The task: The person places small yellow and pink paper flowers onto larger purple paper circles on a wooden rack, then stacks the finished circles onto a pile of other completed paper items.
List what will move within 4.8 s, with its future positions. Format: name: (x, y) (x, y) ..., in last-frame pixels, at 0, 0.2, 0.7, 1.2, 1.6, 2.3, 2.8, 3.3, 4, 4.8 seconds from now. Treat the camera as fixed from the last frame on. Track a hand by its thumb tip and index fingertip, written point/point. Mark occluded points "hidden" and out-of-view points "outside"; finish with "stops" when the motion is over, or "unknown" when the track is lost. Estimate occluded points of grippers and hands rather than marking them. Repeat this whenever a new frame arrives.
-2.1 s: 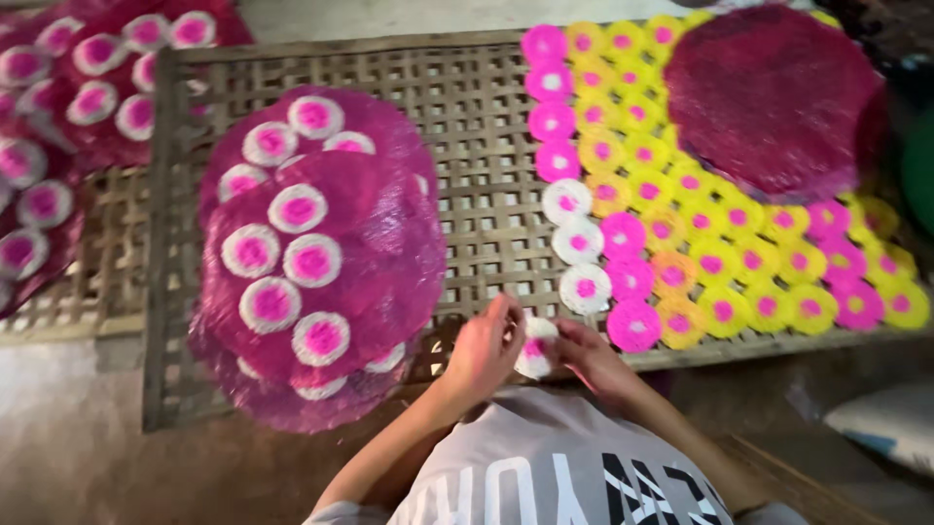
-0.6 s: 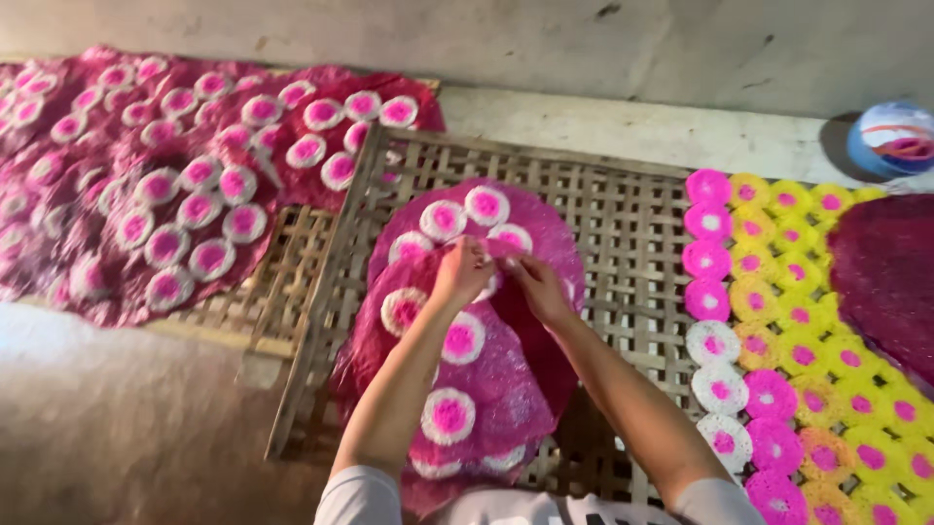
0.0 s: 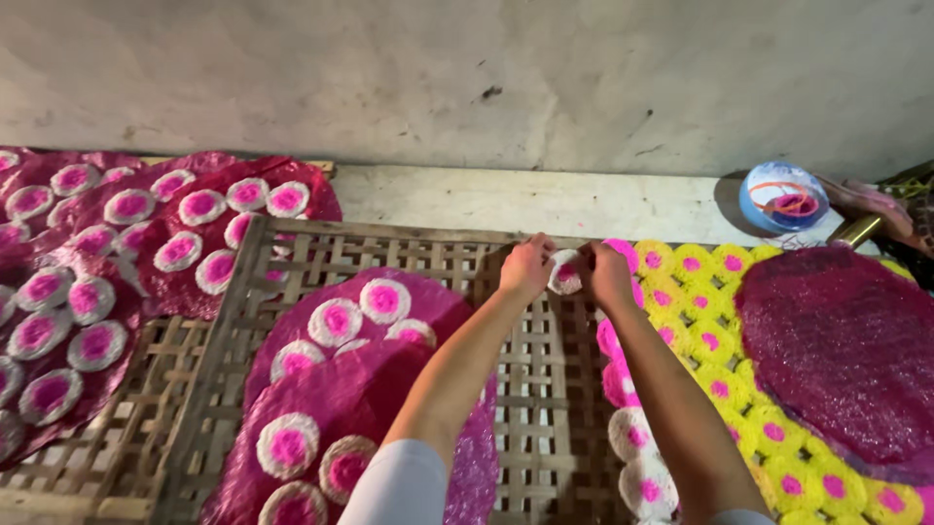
white round with pink center: (287, 446) (287, 446) (287, 446) (262, 476) (370, 408) (578, 289) stops
white round with pink center: (347, 470) (347, 470) (347, 470) (347, 470) (347, 470) (347, 470) (347, 470) (396, 472) (581, 333) (573, 333)
left hand: (553, 261)/(551, 247) (565, 251)/(565, 240) (339, 406)/(357, 368) (239, 493)/(251, 475) (349, 428)/(343, 413) (556, 291)/(563, 271) (307, 481)/(325, 428) (381, 491)/(372, 473) (571, 320)/(572, 309) outside
right hand: (577, 260)/(583, 252) (589, 248)/(594, 239) (396, 390)/(376, 371) (347, 416)/(325, 405) (408, 386)/(371, 415) (577, 291)/(592, 270) (367, 428)/(343, 410) (436, 401)/(436, 389) (593, 331)/(593, 321) (314, 504)/(287, 484)

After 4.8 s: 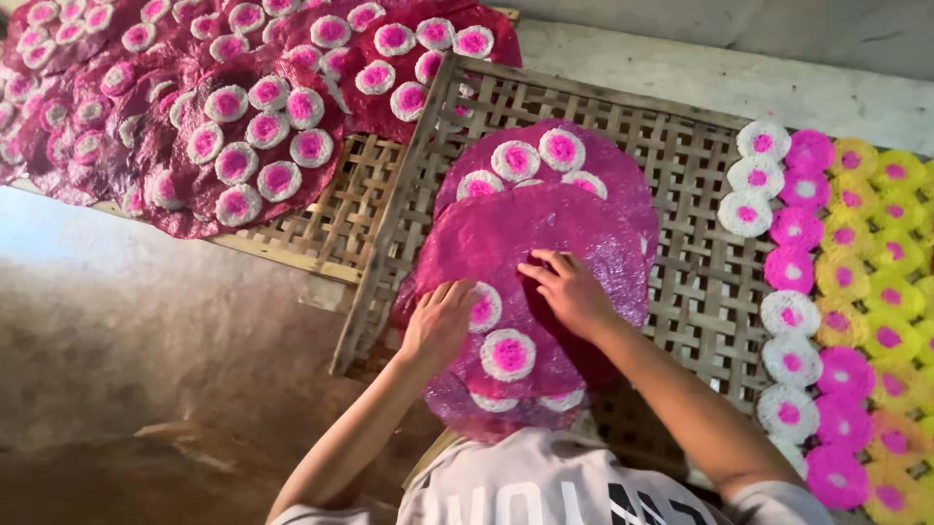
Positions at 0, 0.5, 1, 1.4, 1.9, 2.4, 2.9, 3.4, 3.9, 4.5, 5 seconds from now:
white round with pink center: (479, 306) (532, 336) (732, 299) (730, 248) (720, 240) (762, 274) (781, 270) stops
white round with pink center: (508, 354) (508, 354) hidden hidden hidden hidden hidden (525, 367) (722, 330) (772, 316) (774, 316)
round pink plastic sheet: (525, 289) (528, 292) (590, 313) (590, 313) (572, 300) (558, 307) (567, 289) (534, 295) (526, 288) (549, 278) outside
left hand: (466, 311)/(475, 292) (532, 355)/(534, 342) (734, 286)/(746, 280) (749, 273)/(758, 249) (623, 347)/(613, 302) (575, 334)/(522, 277) (541, 337)/(516, 308) (482, 355)/(489, 340) (472, 315)/(480, 307) (529, 313)/(530, 301) (815, 315)/(808, 277)
right hand: (539, 290)/(522, 266) (553, 299)/(545, 270) (776, 309)/(758, 294) (773, 280)/(774, 273) (742, 247)/(746, 243) (790, 268)/(813, 255) (667, 317)/(663, 301) (545, 374)/(556, 355) (742, 330)/(737, 320) (811, 315)/(874, 295) outside

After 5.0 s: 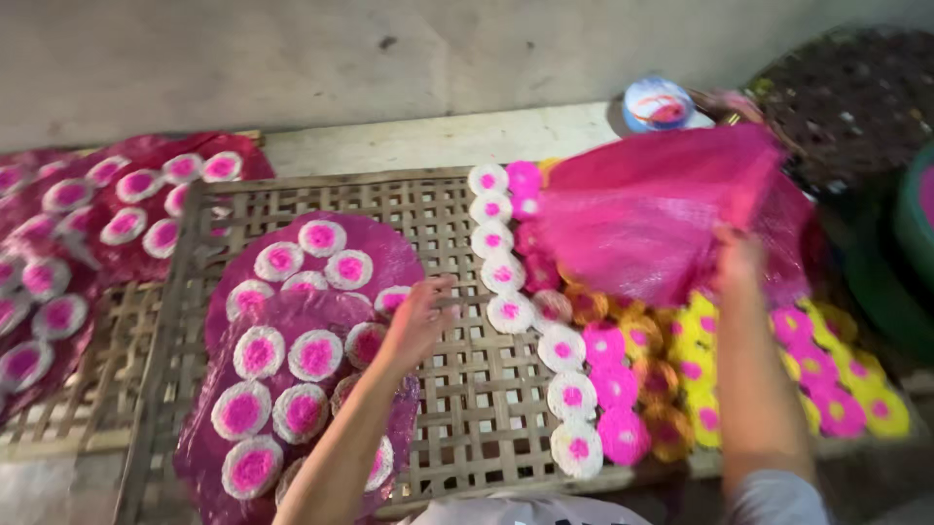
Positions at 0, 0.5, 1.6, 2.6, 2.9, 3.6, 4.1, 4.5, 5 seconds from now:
white round with pink center: (368, 344) (368, 344) (503, 344) (514, 340) stops
white round with pink center: (347, 394) (347, 394) (347, 394) (442, 406) (520, 391) (524, 382) stops
white round with pink center: (376, 462) (376, 462) (376, 462) (376, 462) (376, 462) (362, 455) (433, 457) (491, 442) (505, 432)
round pink plastic sheet: (664, 216) (653, 236) stops
left hand: (459, 310)/(452, 280) (347, 326)/(346, 310) (396, 359)/(393, 343) (401, 377)/(399, 365) (492, 384)/(502, 355) (317, 464)/(317, 431) (395, 442)/(393, 435) (463, 419)/(473, 403) (393, 396)/(399, 378)
right hand: (713, 221)/(716, 212) (665, 249)/(687, 234) (501, 344)/(507, 327) (456, 394)/(457, 393) (524, 389)/(530, 371) (350, 433)/(337, 418) (437, 443)/(424, 440) (496, 448)/(499, 435) (500, 429)/(504, 395)

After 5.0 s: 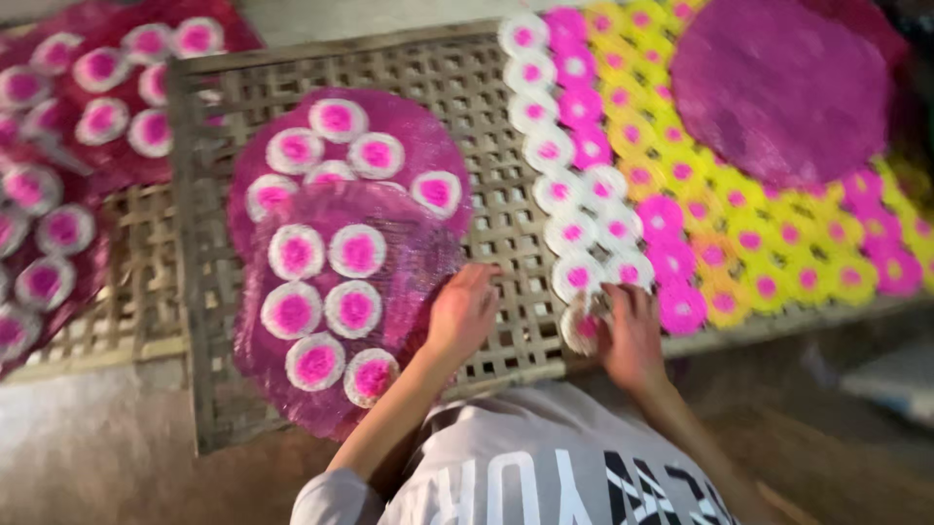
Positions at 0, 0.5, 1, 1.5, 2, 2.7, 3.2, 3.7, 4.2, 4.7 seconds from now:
white round with pink center: (587, 327) (567, 333) (567, 333) hidden hidden hidden hidden hidden hidden hidden
white round with pink center: (358, 251) (358, 251) (358, 251) (358, 251) (264, 246) (302, 154) (489, 57) (475, 49) stops
white round with pink center: (296, 251) (296, 251) (296, 251) (296, 251) (296, 251) (296, 251) (296, 251) (296, 251) (226, 258) (202, 253)
round purple printed plastic sheet: (350, 306) (351, 306) (347, 307) (281, 297) stops
round magenta sheet with white rounds: (347, 153) (347, 153) (357, 165) (244, 160) stops
left hand: (491, 294)/(495, 276) (261, 257)/(225, 228) (227, 212)/(212, 204) (35, 236)/(31, 237) (223, 283)/(203, 257) (270, 151)/(265, 131) (469, 37)/(471, 18) (285, 109)/(294, 90) (171, 253)/(167, 236) (184, 254)/(143, 227)
right hand: (601, 323)/(607, 290) (327, 279)/(326, 258) (395, 223)/(396, 213) (296, 233)/(302, 225) (237, 244)/(243, 240) (290, 144)/(285, 134) (495, 31)/(499, 20) (380, 67)/(381, 39) (236, 223)/(210, 220) (234, 205)/(233, 200)

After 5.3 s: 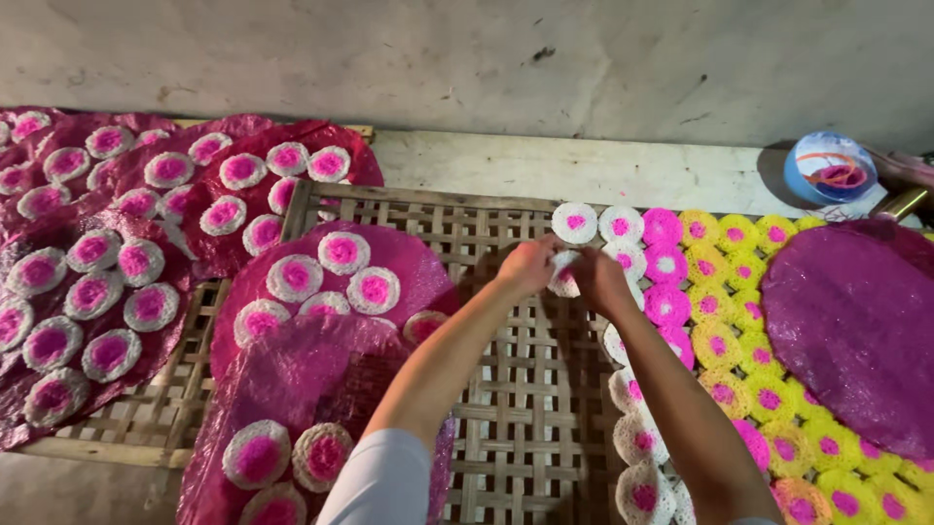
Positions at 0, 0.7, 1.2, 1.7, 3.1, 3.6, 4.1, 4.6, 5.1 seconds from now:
white round with pink center: (566, 271) (578, 254) stops
white round with pink center: (257, 454) (257, 454) (257, 454) (255, 464) (584, 298) (581, 288) stops
white round with pink center: (324, 456) (324, 456) (324, 456) (324, 456) (324, 456) (324, 456) (329, 452) (403, 475) (572, 357)
left hand: (554, 266)/(560, 245) (364, 373)/(374, 347) (224, 461)/(226, 416) (196, 499)/(192, 465) (564, 301)/(572, 278) (316, 433)/(321, 394) (282, 477)/(280, 456) (370, 503)/(366, 483) (554, 368)/(560, 343)
right hand: (574, 281)/(569, 261) (570, 218)/(575, 208) (344, 369)/(318, 366) (283, 431)/(262, 424) (594, 305)/(603, 277) (365, 405)/(344, 388) (319, 423)/(293, 412) (406, 400)/(409, 388) (582, 367)/(580, 346)

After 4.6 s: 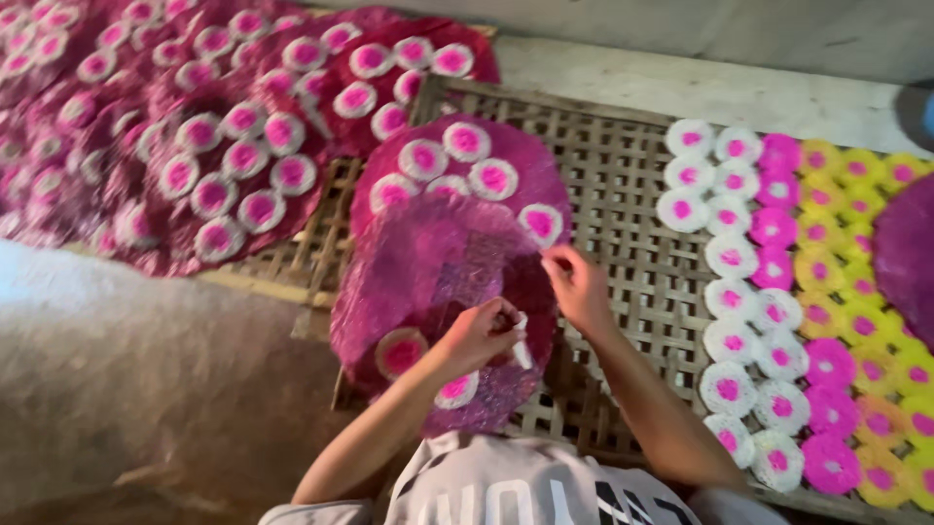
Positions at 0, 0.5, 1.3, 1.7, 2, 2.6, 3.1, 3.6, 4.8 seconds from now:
white round with pink center: (520, 338) (674, 266) (689, 247) stops
white round with pink center: (455, 386) (455, 386) (455, 386) (457, 392) (468, 395) (667, 319) (695, 290) stops
white round with pink center: (401, 353) (401, 353) (401, 353) (401, 353) (401, 353) (401, 353) (401, 353) hidden (617, 326)
left hand: (520, 334)/(513, 321) (676, 258)/(683, 238) (530, 289)/(539, 263) (437, 404)/(437, 379) (462, 415)/(459, 390) (666, 306)/(676, 278) (685, 271)/(697, 256) (441, 358)/(441, 319) (627, 350)/(629, 319)
right hand: (546, 262)/(548, 254) (701, 262)/(698, 246) (629, 250)/(646, 222) (447, 331)/(425, 307) (449, 331)/(429, 306) (684, 319)/(675, 303) (715, 286)/(732, 262) (476, 327)/(458, 303) (643, 324)/(622, 314)

